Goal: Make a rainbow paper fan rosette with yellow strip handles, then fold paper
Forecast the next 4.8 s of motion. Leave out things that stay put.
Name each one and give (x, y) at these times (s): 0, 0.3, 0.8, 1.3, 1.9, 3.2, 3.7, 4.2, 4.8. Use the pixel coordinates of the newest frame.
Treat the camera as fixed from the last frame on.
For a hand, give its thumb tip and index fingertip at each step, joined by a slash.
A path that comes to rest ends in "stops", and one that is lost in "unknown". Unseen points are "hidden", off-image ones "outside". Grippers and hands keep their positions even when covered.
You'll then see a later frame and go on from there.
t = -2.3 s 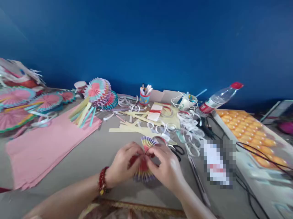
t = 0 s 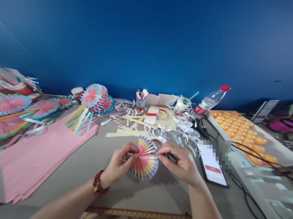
rainbow pleated paper fan: (144, 158) (145, 158) (144, 158) (145, 158) (144, 160) (143, 166) (144, 170) stops
left hand: (137, 153)/(139, 154) (138, 154)/(139, 156) (138, 155)/(140, 155) (139, 155)/(140, 156) (139, 155)/(140, 157) (142, 161)/(140, 162) (141, 161)/(143, 164) stops
right hand: (160, 155)/(159, 158) (162, 157)/(160, 159) (161, 157)/(158, 162) (162, 156)/(159, 158) (161, 155)/(159, 158) (160, 154)/(159, 158) (159, 153)/(159, 157) (160, 152)/(160, 157) (163, 152)/(160, 151)

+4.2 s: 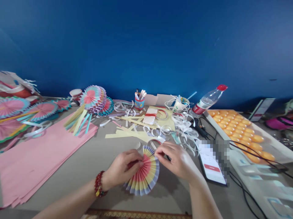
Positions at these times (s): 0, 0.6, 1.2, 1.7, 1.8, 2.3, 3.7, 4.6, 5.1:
rainbow pleated paper fan: (143, 170) (143, 170) (143, 173) (143, 174) (143, 173) (142, 172) (140, 149) (137, 145) (136, 145)
left hand: (141, 163)/(143, 165) (141, 161)/(143, 164) (141, 165)/(145, 167) (140, 165)/(145, 167) (140, 164)/(144, 166) (140, 161)/(145, 164) (139, 145)/(141, 143) (137, 144)/(136, 141) (135, 143)/(135, 141)
right hand: (158, 152)/(159, 157) (161, 152)/(159, 151) (159, 166)/(144, 152) (154, 164)/(148, 164) (153, 162)/(146, 163) (154, 159)/(145, 155) (159, 143)/(158, 128) (148, 150)/(150, 128) (149, 161)/(151, 128)

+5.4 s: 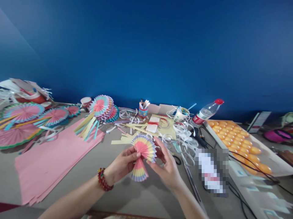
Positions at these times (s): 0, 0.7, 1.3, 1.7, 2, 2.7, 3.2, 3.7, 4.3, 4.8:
rainbow pleated paper fan: (142, 156) (135, 156) (131, 158) (137, 169) (134, 174) (133, 175) (134, 172) (133, 166) (133, 162) (134, 152)
thin white tape roll: hidden (156, 156) (157, 148) (151, 151) (144, 152) (143, 152) (143, 150) (141, 148) (141, 149) hidden
left hand: (141, 154)/(142, 151) (138, 155)/(138, 154) (140, 156)/(137, 162) (143, 165)/(149, 160) (139, 167)/(146, 165) (138, 166)/(145, 165) (139, 165)/(143, 162) (136, 159)/(142, 157) (136, 159)/(139, 158) (140, 155)/(141, 157)
right hand: (150, 160)/(156, 139) (159, 152)/(156, 149) (159, 155)/(160, 158) (155, 159)/(155, 161) (152, 159)/(155, 153) (155, 160)/(155, 162) (155, 162)/(154, 159) (155, 163)/(152, 165) (155, 165)/(153, 167) (162, 159)/(162, 144)

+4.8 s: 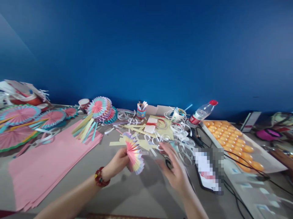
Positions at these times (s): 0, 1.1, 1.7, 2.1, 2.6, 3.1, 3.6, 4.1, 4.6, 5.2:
rainbow pleated paper fan: (133, 153) (140, 157) (142, 165) (144, 159) (145, 162) (144, 166) (145, 173) (145, 173) (142, 174) (142, 177)
left hand: (139, 156)/(140, 158) (146, 158)/(146, 163) (153, 173)/(149, 180) (147, 164)/(147, 156) (142, 155)/(144, 158) (142, 153)/(145, 151) (149, 168)/(153, 161) (146, 162)/(151, 159) (145, 161)/(150, 159) (149, 167)/(152, 170)
right hand: (160, 159)/(160, 144) (145, 162)/(155, 142) (150, 159)/(162, 133) (153, 158)/(164, 135) (152, 158)/(165, 135) (150, 163)/(161, 140) (150, 162)/(161, 139) (152, 165)/(165, 142) (152, 165)/(164, 144) (151, 162)/(161, 137)

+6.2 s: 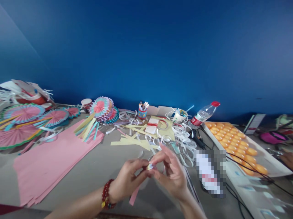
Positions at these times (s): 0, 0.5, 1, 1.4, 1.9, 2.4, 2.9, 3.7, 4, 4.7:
rainbow pleated paper fan: (146, 170) (146, 173) (145, 174) (144, 176) (141, 172) stops
left hand: (150, 172)/(153, 169) (149, 171)/(152, 178) (151, 166)/(154, 166) (149, 162)/(152, 166) (145, 156)/(148, 160) stops
right hand: (153, 168)/(162, 145) (162, 165)/(171, 141) (158, 158)/(165, 135) (154, 156)/(159, 135) (168, 154)/(167, 154) (156, 165)/(155, 167) (153, 160)/(152, 162) (151, 159)/(150, 159) stops

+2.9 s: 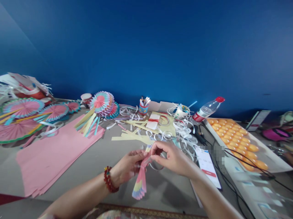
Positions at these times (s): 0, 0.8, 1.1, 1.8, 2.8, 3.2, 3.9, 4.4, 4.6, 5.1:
left hand: (148, 152)/(149, 156) (147, 151)/(149, 156) (148, 151)/(150, 154) (147, 151)/(149, 155) (145, 151)/(147, 155) (145, 153)/(148, 157) (147, 156)/(150, 159) (149, 160)/(151, 168) (149, 161)/(151, 169) (148, 159)/(150, 166)
right hand: (155, 155)/(153, 158) (152, 155)/(151, 155) (151, 156)/(151, 154) (152, 155)/(151, 154) (150, 152)/(147, 150) (151, 154)/(147, 140) (149, 156)/(150, 137) (153, 151)/(155, 137) (154, 151)/(155, 137) (155, 150)/(161, 134)

